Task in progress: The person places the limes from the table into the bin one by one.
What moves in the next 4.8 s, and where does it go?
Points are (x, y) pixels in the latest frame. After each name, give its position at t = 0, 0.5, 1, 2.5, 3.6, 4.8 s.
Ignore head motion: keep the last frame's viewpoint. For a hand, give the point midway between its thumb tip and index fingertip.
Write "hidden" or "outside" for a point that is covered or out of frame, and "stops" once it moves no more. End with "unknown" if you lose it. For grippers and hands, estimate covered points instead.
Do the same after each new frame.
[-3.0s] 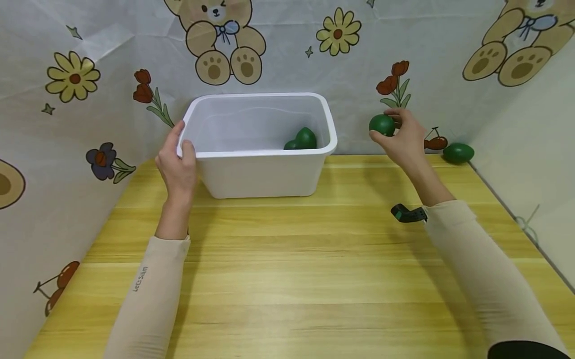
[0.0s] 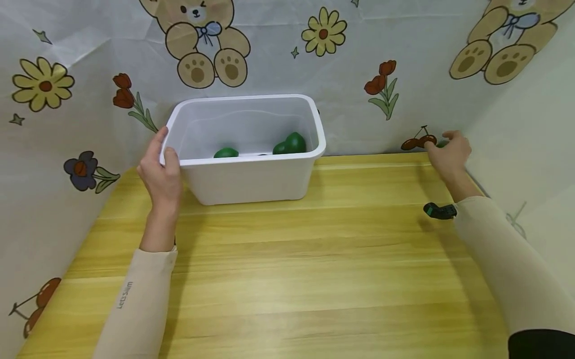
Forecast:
green lime: (444, 145) (446, 148) (443, 153) (352, 102) hidden hidden
right hand: (444, 136) (449, 144) (445, 149) (350, 98) (321, 109) (356, 121)

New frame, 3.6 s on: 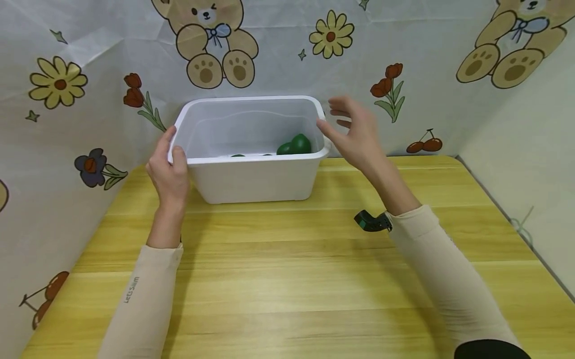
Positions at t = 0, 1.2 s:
right hand: (327, 111) (363, 123)

